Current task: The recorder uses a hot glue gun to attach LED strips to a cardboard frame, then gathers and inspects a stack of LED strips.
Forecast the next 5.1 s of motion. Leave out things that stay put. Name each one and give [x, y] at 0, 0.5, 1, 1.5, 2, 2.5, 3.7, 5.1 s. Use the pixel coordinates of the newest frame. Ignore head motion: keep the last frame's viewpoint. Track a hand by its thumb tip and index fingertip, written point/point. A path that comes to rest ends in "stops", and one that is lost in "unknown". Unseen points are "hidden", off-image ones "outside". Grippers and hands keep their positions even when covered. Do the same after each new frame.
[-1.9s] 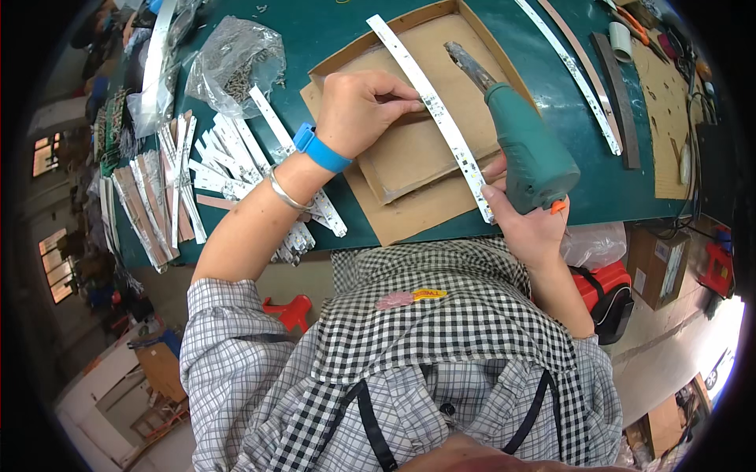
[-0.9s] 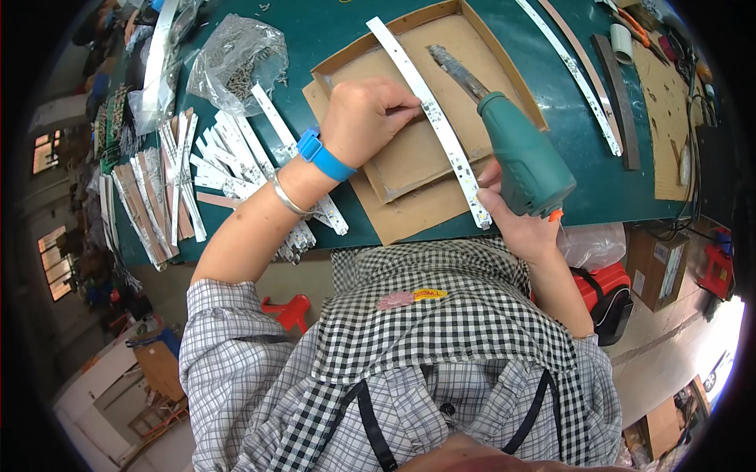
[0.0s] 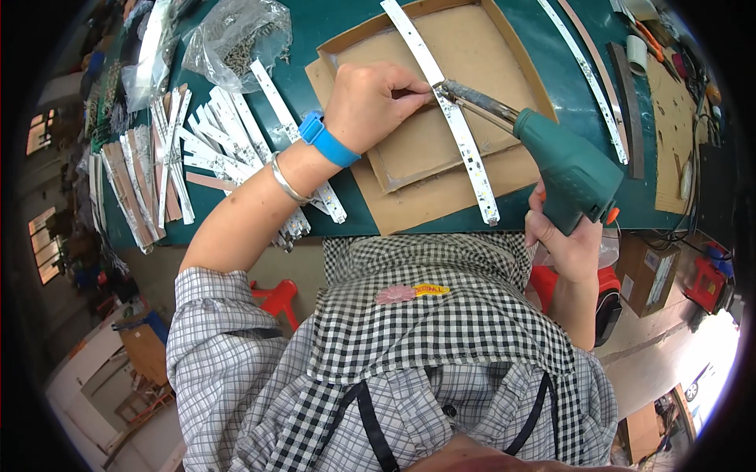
green soldering gun: [561, 159] [561, 160] [624, 152] [663, 164] [634, 99] [634, 97] [541, 148] [588, 130]
white LED strip: [450, 106] [450, 108] [450, 105] [451, 107] [434, 106] [292, 141] [289, 128] [289, 128]
white LED strip with copper-brown back: [593, 76] [593, 76] [593, 76] [593, 76] [593, 76] [588, 69] [441, 122] [444, 123]
left hand: [423, 93]/[422, 83] [425, 94]/[424, 84] [425, 93]/[424, 83] [408, 97]/[411, 72] [468, 203]/[489, 193] [314, 220]/[329, 213] [370, 100]/[356, 93] [465, 140]/[477, 138]
right hand: [527, 216]/[539, 176] [528, 215]/[539, 185] [575, 206]/[588, 150] [614, 201]/[636, 157] [621, 134]/[650, 116] [615, 137]/[643, 114] [491, 194]/[511, 179] [516, 182]/[546, 160]

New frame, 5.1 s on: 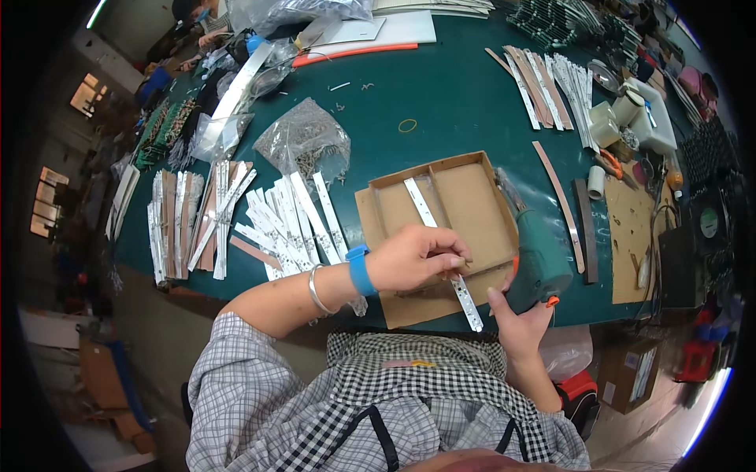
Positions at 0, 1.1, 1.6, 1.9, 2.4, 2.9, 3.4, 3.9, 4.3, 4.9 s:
green soldering gun: [539, 250] [539, 251] [538, 242] [533, 245] [506, 270] [505, 267] [530, 277] [520, 274] [520, 275] [526, 271]
left hand: [457, 261]/[464, 260] [467, 285]/[467, 283] [459, 291]/[465, 284] [458, 294]/[461, 289] [421, 239]/[420, 236] [425, 243]/[424, 239] stops
right hand: [488, 290]/[509, 274] [477, 285]/[496, 262] [476, 288]/[510, 243] [477, 285]/[500, 260] [474, 308]/[489, 281] [472, 306]/[484, 278] [508, 326]/[521, 290] [501, 323]/[508, 297] [501, 321]/[510, 298] [510, 317]/[518, 289]

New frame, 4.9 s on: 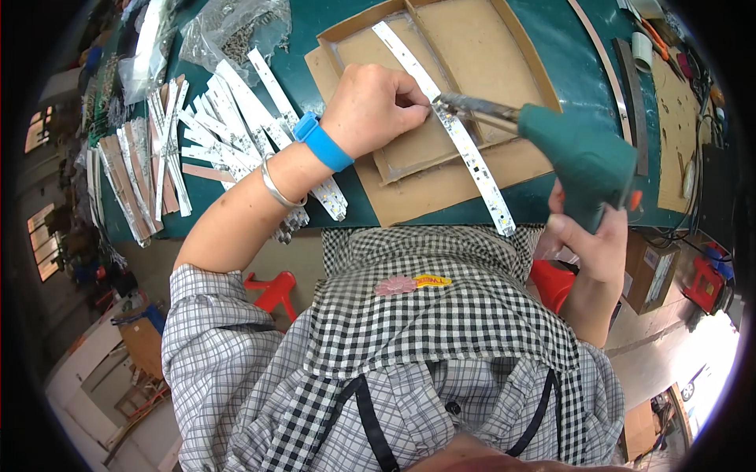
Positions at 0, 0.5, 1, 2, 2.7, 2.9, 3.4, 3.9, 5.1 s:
green soldering gun: [572, 150] [632, 146] [667, 159] [646, 105] [682, 140] [659, 147] [572, 133] [612, 136] [589, 131]
white LED strip with copper-brown back: [451, 124] [452, 122] [452, 122] [440, 108] [350, 116] [327, 120] [277, 132] stops
white LED strip with copper-brown back: [607, 67] [607, 67] [607, 67] [607, 67] [557, 66] [517, 68] [434, 92] stops
left hand: [420, 107]/[419, 100] [421, 106]/[419, 100] [420, 107]/[418, 99] [473, 225]/[482, 215] [287, 215]/[306, 198] [290, 218]/[309, 198] [384, 125]/[383, 117] [484, 189]/[480, 175] [453, 170]/[456, 162]
right hand: [551, 216]/[560, 173] [594, 210]/[596, 150] [627, 212]/[629, 151] [632, 131]/[659, 116] [610, 156]/[652, 134] [567, 167]/[619, 134] [504, 172]/[527, 151] [501, 184]/[561, 123] [489, 187]/[534, 128]

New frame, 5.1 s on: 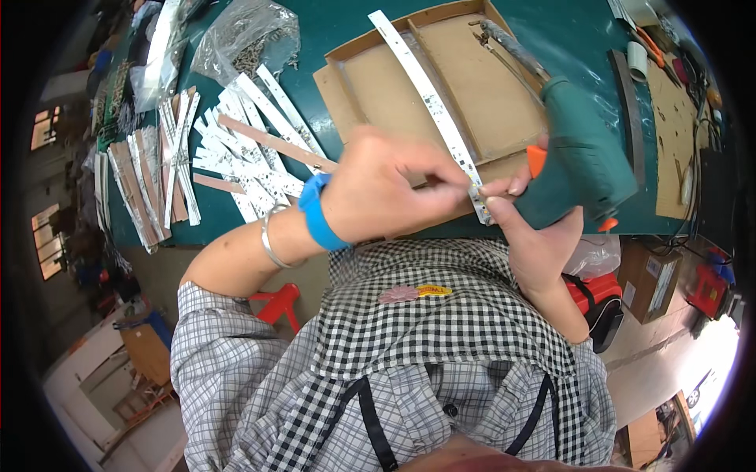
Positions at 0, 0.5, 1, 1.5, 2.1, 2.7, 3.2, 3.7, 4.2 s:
green soldering gun: [581, 144] [530, 157] [541, 145] [551, 139] [590, 160] [567, 151] [569, 152] [643, 149] [686, 174]
white LED strip with copper-brown back: [439, 114] [441, 105] [444, 109] [447, 110] [454, 110] [456, 109] [457, 110] [457, 108] [438, 110]
left hand: [452, 185]/[456, 178] [414, 97]/[411, 90] [417, 97]/[416, 88] [420, 98]/[421, 89] [425, 97]/[426, 89] [425, 99]/[424, 90] [427, 98]/[425, 90] [429, 96]/[428, 88] [417, 102]/[414, 99]
right hand: [487, 201]/[529, 144] [478, 210]/[513, 159] [487, 199]/[503, 168] [493, 189]/[508, 164] [549, 217]/[566, 165] [531, 213]/[546, 173] [534, 215]/[548, 181] [620, 212]/[605, 152] [689, 193]/[674, 175]

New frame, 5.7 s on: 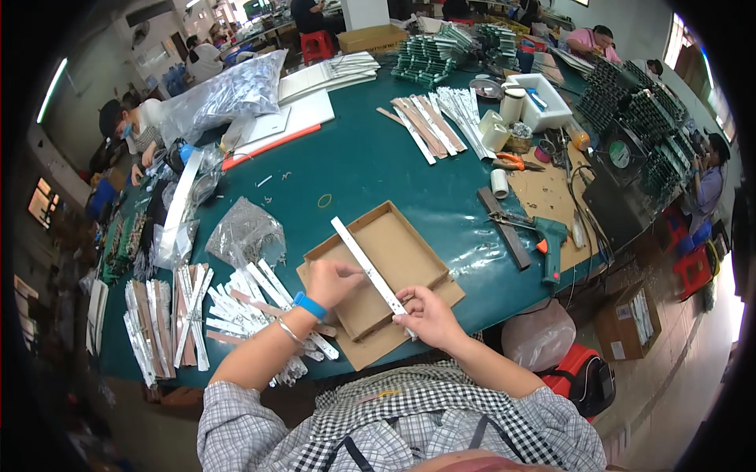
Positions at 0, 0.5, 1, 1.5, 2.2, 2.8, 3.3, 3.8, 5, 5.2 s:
white LED strip with copper-brown back: [373, 275] [365, 266] [302, 294] [290, 312] hidden hidden hidden hidden hidden hidden
shallow cardboard tray: [376, 268] [376, 268] [376, 268] [376, 268] [376, 268] [376, 268] [376, 268] [383, 236] [389, 199] [389, 199]
loose pile of LED strips: [262, 316] [262, 316] [262, 316] [268, 330] [277, 354] [279, 354] [293, 355] [304, 345] [350, 307] [349, 308]
left hand: [360, 276]/[358, 271] [332, 282]/[333, 273] [229, 348]/[225, 336] [277, 387]/[257, 330] [287, 396]/[291, 370] [297, 375]/[304, 355] [309, 375]/[340, 354] [317, 371]/[347, 339] [333, 347]/[325, 322] [325, 349]/[315, 332]
right hand: [396, 319]/[398, 298] [400, 326]/[402, 303] [342, 329]/[339, 309] [299, 317]/[300, 295] [345, 357]/[313, 341] [341, 366]/[314, 352] [381, 365]/[353, 350] [391, 284]/[390, 282] [384, 383]/[374, 368] [387, 384]/[378, 370]

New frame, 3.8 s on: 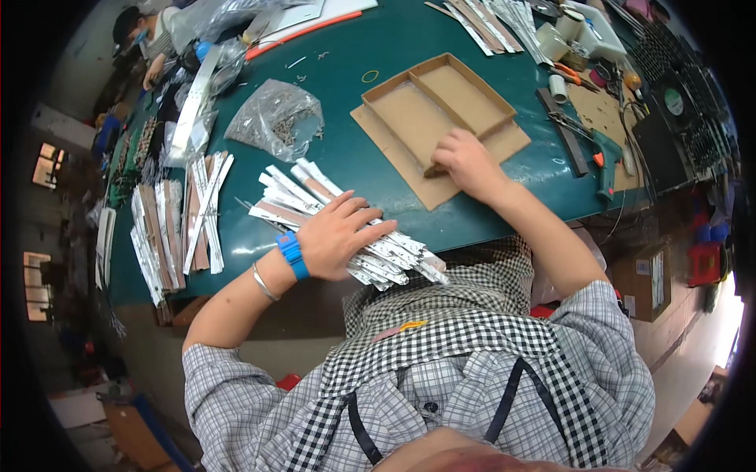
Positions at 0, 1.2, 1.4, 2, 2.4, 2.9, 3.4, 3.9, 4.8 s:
shallow cardboard tray: [438, 112] [444, 78] stops
loose pile of LED strips: [343, 227] [406, 178] [403, 180] stops
handful of LED strips: hidden hidden hidden hidden [404, 151] [393, 133] [549, 133] [545, 141] [590, 170]
left hand: [352, 264]/[393, 223] [373, 233]/[369, 200] [362, 237]/[353, 215] [368, 198]/[359, 151] [358, 178]/[353, 162] [352, 173]/[341, 165] [506, 198]/[516, 170] [526, 205]/[523, 170] [512, 229]/[517, 190]
right hand: [444, 165]/[443, 163] [432, 279]/[422, 260] [436, 280]/[425, 264] [440, 277]/[430, 260] [448, 263]/[440, 247] [445, 240]/[435, 221] [513, 168]/[517, 139] [526, 169]/[525, 148] [544, 174]/[546, 161]

